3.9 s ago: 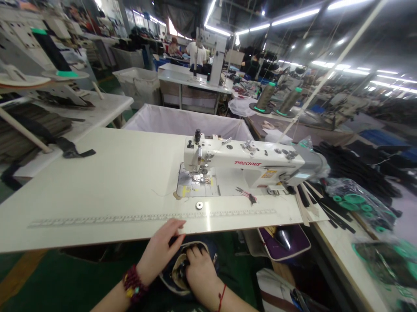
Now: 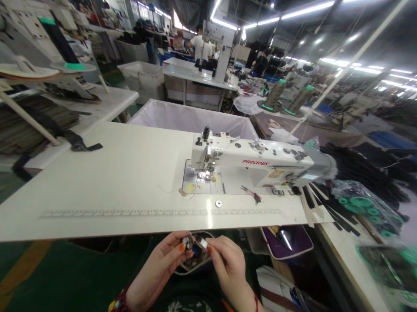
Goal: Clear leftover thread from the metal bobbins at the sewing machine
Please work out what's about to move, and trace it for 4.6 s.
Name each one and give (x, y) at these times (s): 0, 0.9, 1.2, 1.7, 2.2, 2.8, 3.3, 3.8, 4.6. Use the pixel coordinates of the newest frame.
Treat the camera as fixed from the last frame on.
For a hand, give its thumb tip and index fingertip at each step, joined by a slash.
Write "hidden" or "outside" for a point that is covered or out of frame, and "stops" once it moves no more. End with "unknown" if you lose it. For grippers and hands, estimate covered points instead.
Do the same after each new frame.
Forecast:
navy zip pouch with beige lining: (192, 258) (192, 258) (192, 258) (192, 258) (192, 258) (192, 258) (192, 258) (192, 258) (184, 255)
steel bobbin with dark core: (186, 243) (203, 242) (202, 236) (204, 242) (201, 242) (198, 239) (190, 247) (175, 263) (181, 277)
silver metal bobbin: (203, 244) (206, 241) (198, 239) (200, 244) (204, 242) (201, 239) (194, 246) (188, 255) hidden
left hand: (185, 242)/(190, 235) (201, 242)/(207, 231) (199, 237)/(203, 224) (200, 242)/(209, 231) (200, 250)/(204, 231) (198, 247)/(203, 230) (193, 250)/(200, 242) (178, 270)/(182, 258) (184, 290)/(188, 279)
right hand: (212, 249)/(205, 245) (214, 256)/(207, 237) (217, 256)/(215, 239) (211, 254)/(211, 240) (212, 246)/(211, 234) (207, 242)/(199, 234) (197, 244)/(190, 243) (193, 258)/(192, 254) (195, 254)/(198, 255)

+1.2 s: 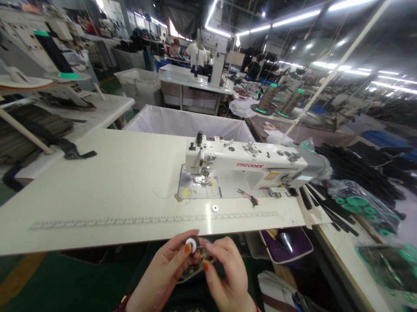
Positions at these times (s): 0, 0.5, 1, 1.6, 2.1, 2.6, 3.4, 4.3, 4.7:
navy zip pouch with beige lining: (194, 268) (194, 268) (194, 268) (194, 268) (194, 268) (194, 268) (174, 264) (187, 275) (187, 274)
steel bobbin with dark core: (194, 243) (196, 249) (194, 249) (191, 246) (183, 254) (168, 272) (175, 287) (179, 308) (178, 306)
silver metal bobbin: (190, 246) (192, 251) (197, 249) (195, 245) (187, 253) (184, 263) hidden hidden hidden
left hand: (191, 244)/(196, 230) (193, 249)/(202, 237) (194, 257)/(198, 237) (191, 254)/(197, 237) (187, 258)/(194, 249) (172, 279)/(176, 266) (178, 301)/(183, 288) outside/(186, 307) outside/(189, 301)
right hand: (210, 263)/(206, 246) (204, 261)/(203, 247) (206, 253)/(204, 240) (200, 248)/(193, 241) (191, 251)/(184, 250) (189, 266)/(187, 262) (191, 262)/(194, 263) (190, 266)/(187, 261) (191, 273)/(194, 274)

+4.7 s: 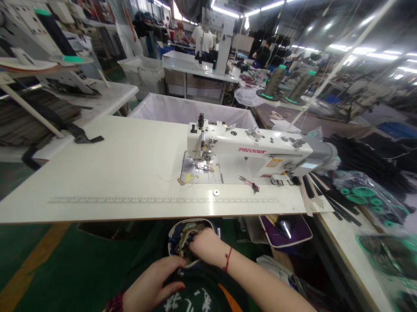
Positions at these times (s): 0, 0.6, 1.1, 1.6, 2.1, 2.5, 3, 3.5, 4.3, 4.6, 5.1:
steel bobbin with dark core: (180, 271) (178, 269) (179, 268) (177, 265) (172, 239) (185, 226) (190, 227) (193, 231) (186, 223) (184, 223) (184, 232)
silver metal bobbin: hidden hidden hidden (192, 244) (198, 229) (188, 224) (193, 227) (195, 231) (190, 221) (188, 221) (187, 231)
left hand: (182, 284)/(190, 268) (182, 280)/(188, 266) (180, 280)/(186, 263) (180, 276)/(186, 262) (175, 243)/(178, 231) (186, 226)/(191, 221) (193, 224)/(200, 212) (196, 231)/(206, 222) (189, 230)/(187, 219) (188, 229)/(185, 219) (187, 236)/(194, 225)
right hand: (193, 247)/(195, 248) (190, 246)/(189, 242) (195, 249)/(196, 246) (197, 249)/(193, 245) (201, 233)/(200, 227) (198, 239)/(185, 223) (196, 239)/(196, 221) (202, 234)/(196, 225) (196, 234)/(191, 218) (194, 237)/(187, 220) (189, 228)/(182, 229)

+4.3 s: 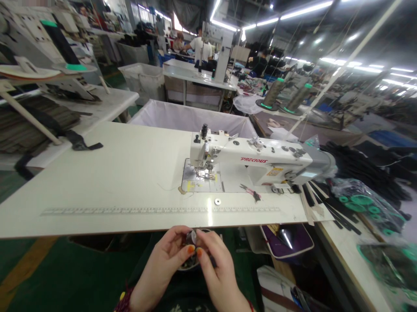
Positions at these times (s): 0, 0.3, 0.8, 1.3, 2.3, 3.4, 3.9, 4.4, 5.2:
navy zip pouch with beige lining: (190, 261) (190, 261) (190, 261) (190, 261) (182, 252) (191, 254) stops
steel bobbin with dark core: (190, 238) (188, 238) (187, 247) (182, 249) (160, 241) (189, 246) (187, 249) (189, 248) (191, 238)
silver metal bobbin: (194, 237) (192, 236) (190, 246) (186, 248) hidden hidden hidden hidden hidden
left hand: (194, 246)/(191, 233) (192, 245)/(188, 234) (190, 251)/(197, 240) (182, 253)/(192, 241) (161, 243)/(164, 235) (189, 248)/(196, 232) (189, 248)/(193, 234) (192, 248)/(203, 236) (190, 241)/(194, 229)
right hand: (201, 250)/(195, 233) (199, 254)/(192, 235) (192, 243)/(185, 244) (186, 249)/(181, 245) (193, 256)/(193, 260) (202, 261)/(187, 246) (212, 253)/(205, 243) (197, 254)/(191, 240) (204, 242)/(204, 230)

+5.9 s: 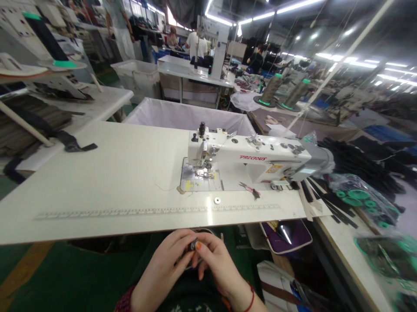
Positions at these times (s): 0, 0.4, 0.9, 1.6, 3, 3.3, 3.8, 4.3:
navy zip pouch with beige lining: (195, 258) (195, 258) (182, 252) (193, 258) stops
steel bobbin with dark core: (191, 246) (176, 237) (166, 275) (185, 282) (187, 272) (188, 274) (185, 266) (175, 259)
silver metal bobbin: (194, 246) (200, 231) hidden hidden hidden hidden hidden hidden
left hand: (190, 251)/(197, 238) (177, 244)/(178, 228) (168, 278)/(176, 265) (184, 295)/(193, 278) (186, 281)/(192, 267) (187, 284)/(195, 270) (185, 275)/(191, 262) (177, 261)/(182, 254)
right hand: (196, 243)/(188, 241) (200, 235)/(197, 229) (190, 265)/(193, 261) (201, 259)/(205, 256) (205, 243)/(204, 244) (202, 259)/(205, 254) (204, 241)/(204, 242) (202, 245)/(204, 246)

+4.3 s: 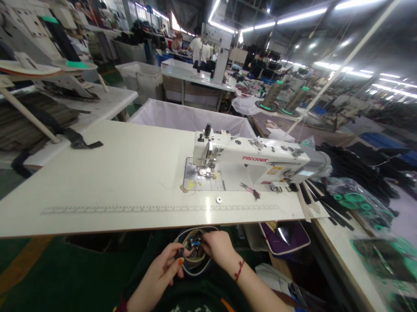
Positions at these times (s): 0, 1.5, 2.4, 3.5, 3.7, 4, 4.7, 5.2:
steel bobbin with dark core: (180, 253) (187, 245) (183, 236) (181, 233) (183, 232) (192, 232) (198, 229) (198, 225)
silver metal bobbin: hidden (188, 243) (180, 237) (184, 231) (185, 230) (195, 232) (201, 229) (213, 215)
left hand: (182, 255)/(186, 249) (189, 243)/(193, 231) (183, 239)/(189, 229) (190, 237)/(182, 235) (191, 236)/(184, 234) (195, 236)/(197, 235) (199, 234)/(204, 232) (200, 229)/(201, 223)
right hand: (204, 243)/(206, 243) (200, 256)/(199, 226) (202, 239)/(195, 239) (194, 243)/(186, 233) (197, 242)/(188, 235) (197, 229)/(188, 230) (203, 227)/(195, 227) (215, 216)/(211, 212)

